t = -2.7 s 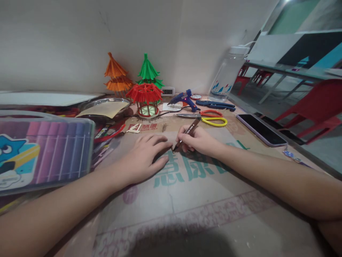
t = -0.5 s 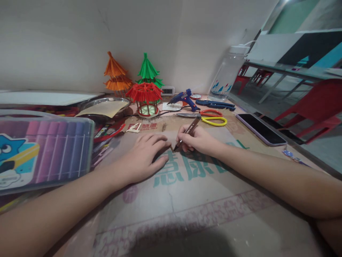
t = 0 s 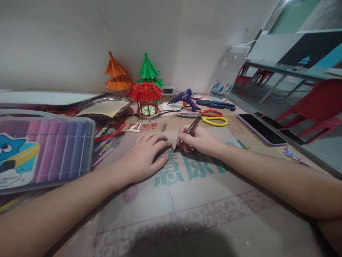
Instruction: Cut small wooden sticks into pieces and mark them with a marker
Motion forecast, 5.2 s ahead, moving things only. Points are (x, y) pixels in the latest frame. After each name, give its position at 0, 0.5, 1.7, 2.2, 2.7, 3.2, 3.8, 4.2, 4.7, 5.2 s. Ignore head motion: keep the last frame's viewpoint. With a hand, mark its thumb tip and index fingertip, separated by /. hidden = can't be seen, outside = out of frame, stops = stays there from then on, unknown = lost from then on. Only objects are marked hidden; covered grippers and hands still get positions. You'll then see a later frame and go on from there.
brown marker pen: (188, 133) (187, 132) (186, 132) (192, 128) (193, 127) (184, 141) (182, 134) (184, 133) (183, 146) (182, 147)
small wooden stick piece: (173, 149) (172, 150) (172, 149) (171, 145) (171, 144) (169, 135) (167, 126) stops
left hand: (168, 157)/(171, 147) (168, 156)/(170, 148) (168, 157)/(171, 147) (167, 155)/(170, 142) (165, 153)/(165, 152) (136, 133)/(135, 136) (135, 133)/(133, 137) (131, 132)/(129, 135) (161, 153)/(156, 160) (162, 155)/(161, 154)
right hand: (177, 137)/(180, 141) (177, 137)/(180, 140) (175, 134)/(178, 138) (180, 128)/(181, 133) (182, 126)/(178, 126) (176, 145)/(169, 144) (175, 141)/(170, 133) (175, 139)/(172, 132) (175, 150)/(167, 147) (176, 154)/(168, 151)

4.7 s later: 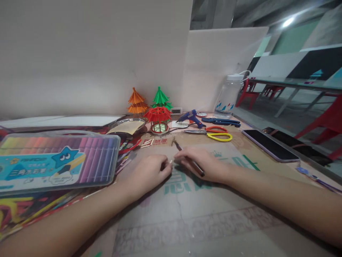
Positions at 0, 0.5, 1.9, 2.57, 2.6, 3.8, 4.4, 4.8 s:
brown marker pen: (189, 158) (188, 160) (193, 150) (192, 151) (192, 152) stops
left hand: (171, 165)/(166, 172) (171, 167)/(170, 166) (171, 172)/(178, 169) (171, 172)/(179, 169) (171, 172)/(179, 169) (171, 167)/(178, 164) stops
right hand: (182, 162)/(176, 159) (183, 166)/(176, 163) (182, 154)/(185, 154) (182, 155)/(184, 156) (182, 156)/(184, 156) (183, 158)/(185, 159) stops

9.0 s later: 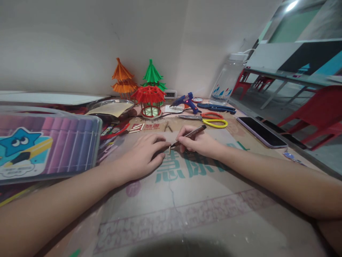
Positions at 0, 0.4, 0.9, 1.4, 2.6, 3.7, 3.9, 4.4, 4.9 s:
left hand: (163, 153)/(172, 147) (164, 156)/(169, 153) (165, 157)/(170, 157) (164, 157)/(171, 157) stops

